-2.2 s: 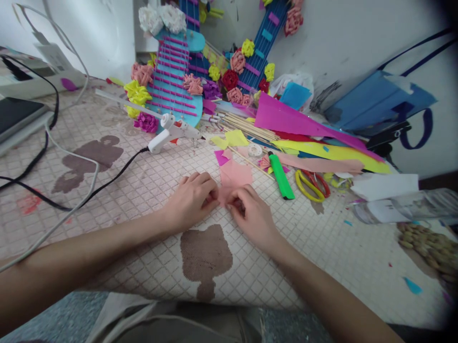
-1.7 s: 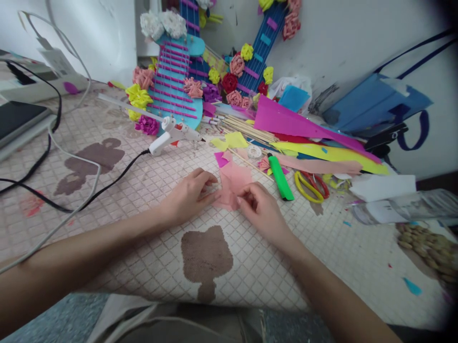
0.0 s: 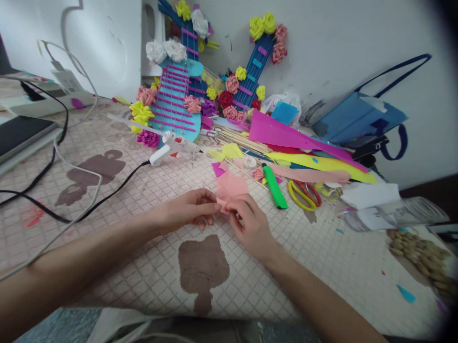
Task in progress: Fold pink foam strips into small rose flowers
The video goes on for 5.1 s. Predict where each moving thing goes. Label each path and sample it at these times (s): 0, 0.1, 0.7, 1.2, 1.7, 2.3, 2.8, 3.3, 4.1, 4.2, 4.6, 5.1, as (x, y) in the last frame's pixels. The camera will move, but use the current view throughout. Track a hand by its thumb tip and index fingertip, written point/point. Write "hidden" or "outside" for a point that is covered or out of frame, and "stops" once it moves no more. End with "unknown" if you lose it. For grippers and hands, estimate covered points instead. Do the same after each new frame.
pink foam square: (225, 205) (227, 207) (230, 209) (228, 212) (223, 214) (223, 213) (225, 213) stops
left hand: (221, 209)/(218, 205) (214, 210)/(215, 193) (216, 206)/(220, 207) (215, 210)/(213, 216) (213, 213)/(217, 211) (213, 213)/(215, 216) (214, 212)/(213, 215) (212, 211)/(213, 214) (212, 211)/(211, 214) (212, 211)/(211, 214) (214, 210)/(218, 215) (213, 209)/(221, 208)
right hand: (234, 213)/(225, 214) (238, 212)/(227, 212) (240, 209)/(237, 208) (242, 216)/(239, 209) (235, 222)/(232, 224) (235, 223)/(235, 226) (234, 220)/(234, 225) (233, 220)/(235, 225) (235, 220)/(235, 225) (235, 220)/(234, 223) (234, 220)/(231, 222) (235, 220)/(231, 214)

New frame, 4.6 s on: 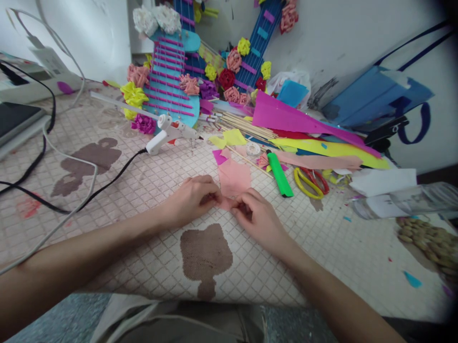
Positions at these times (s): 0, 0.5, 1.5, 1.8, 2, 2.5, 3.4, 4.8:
pink foam square: (227, 203) (228, 199) (228, 197) (229, 195) (228, 195) (225, 195) (228, 196) (229, 189)
left hand: (215, 199)/(219, 204) (215, 198)/(222, 197) (219, 197)/(217, 200) (217, 195)/(216, 197) (217, 194)/(217, 194) (225, 199)/(225, 189) (230, 198)/(228, 198) (227, 188)/(226, 185)
right hand: (237, 209)/(233, 211) (238, 208)/(233, 203) (239, 204)/(237, 207) (240, 201)/(239, 206) (239, 201)/(240, 205) (240, 201)/(240, 202) (233, 201)/(229, 204) (239, 192)/(237, 197)

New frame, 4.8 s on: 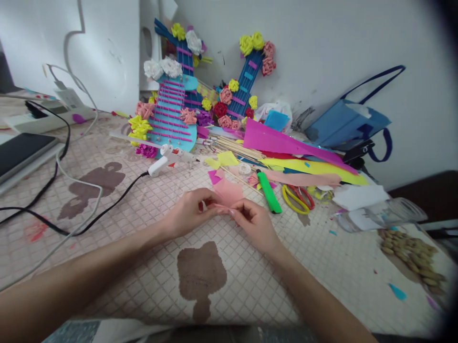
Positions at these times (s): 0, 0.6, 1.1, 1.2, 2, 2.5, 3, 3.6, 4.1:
pink foam square: (223, 208) (257, 173) (255, 178) (255, 178) hidden hidden hidden hidden hidden
pink foam square: (228, 191) (228, 191) (228, 191) (228, 191) (231, 198) (229, 199) (229, 206) (226, 214) (226, 222)
green utility knife: (269, 192) (266, 186) (284, 177) (283, 176) (266, 192) stops
left hand: (221, 207)/(220, 204) (259, 167)/(258, 171) (252, 178)/(249, 180) (252, 178)/(249, 180) (217, 192)/(218, 190) (217, 206)/(224, 197) (220, 217)/(221, 221) (215, 226)/(217, 229) (215, 227)/(216, 231)
right hand: (232, 211)/(230, 215) (267, 193)/(273, 186) (278, 187)/(286, 181) (277, 187)/(285, 180) (245, 206)/(241, 199) (244, 206)/(238, 206) (237, 222)/(232, 222) (237, 229)/(235, 234) (235, 238)/(230, 234)

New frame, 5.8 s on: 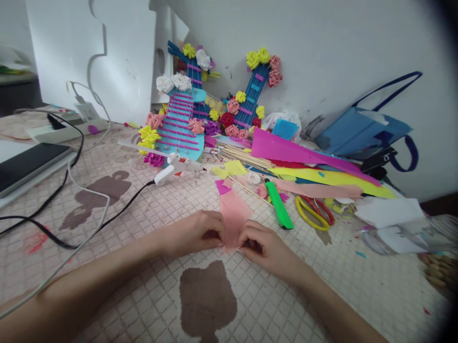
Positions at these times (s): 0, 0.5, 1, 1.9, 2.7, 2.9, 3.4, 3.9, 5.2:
left hand: (222, 244)/(224, 249) (222, 248)/(223, 253) (221, 249)/(222, 252) (222, 248)/(222, 251) (225, 252)/(228, 255) (224, 254)/(227, 260) (222, 243)/(223, 248) (226, 244)/(223, 248) (226, 243)/(225, 247)

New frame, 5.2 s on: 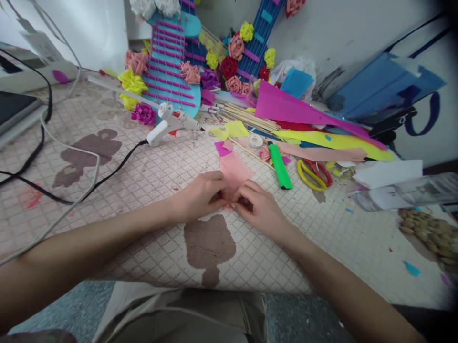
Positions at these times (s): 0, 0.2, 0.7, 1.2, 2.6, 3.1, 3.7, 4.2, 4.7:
left hand: (226, 200)/(225, 203) (226, 200)/(225, 203) (225, 201)/(226, 205) (227, 210)/(227, 204) (220, 212)/(223, 214) (214, 210)/(227, 206) (223, 206)/(226, 206) stops
right hand: (235, 203)/(234, 205) (235, 203)/(234, 205) (233, 204)/(232, 206) (232, 214)/(233, 208) (239, 218)/(235, 219) (244, 211)/(240, 214) (242, 211)/(239, 212) stops

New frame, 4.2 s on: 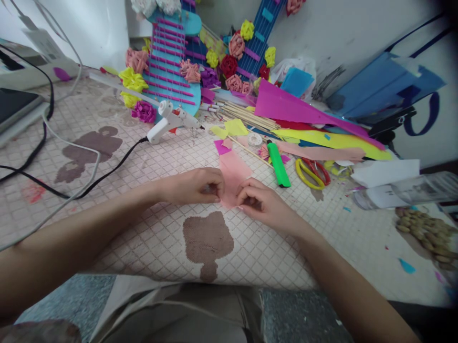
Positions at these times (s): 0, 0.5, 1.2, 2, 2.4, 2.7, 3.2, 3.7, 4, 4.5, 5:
left hand: (218, 199)/(221, 201) (220, 201)/(222, 203) (225, 199)/(224, 201) (224, 197)/(224, 200) (225, 199)/(224, 202) (226, 204)/(224, 202) (220, 214)/(224, 201) (219, 193)/(222, 193) (227, 199)/(227, 194) (229, 199)/(225, 191) (217, 189)/(217, 177)
right hand: (243, 207)/(239, 209) (240, 206)/(237, 207) (234, 202)/(234, 205) (234, 202)/(233, 204) (233, 202)/(232, 204) (232, 204)/(232, 204) (232, 203)/(231, 204) (228, 204)/(232, 202) (229, 205)/(233, 199) (233, 200)/(237, 196) (225, 203)/(234, 194)

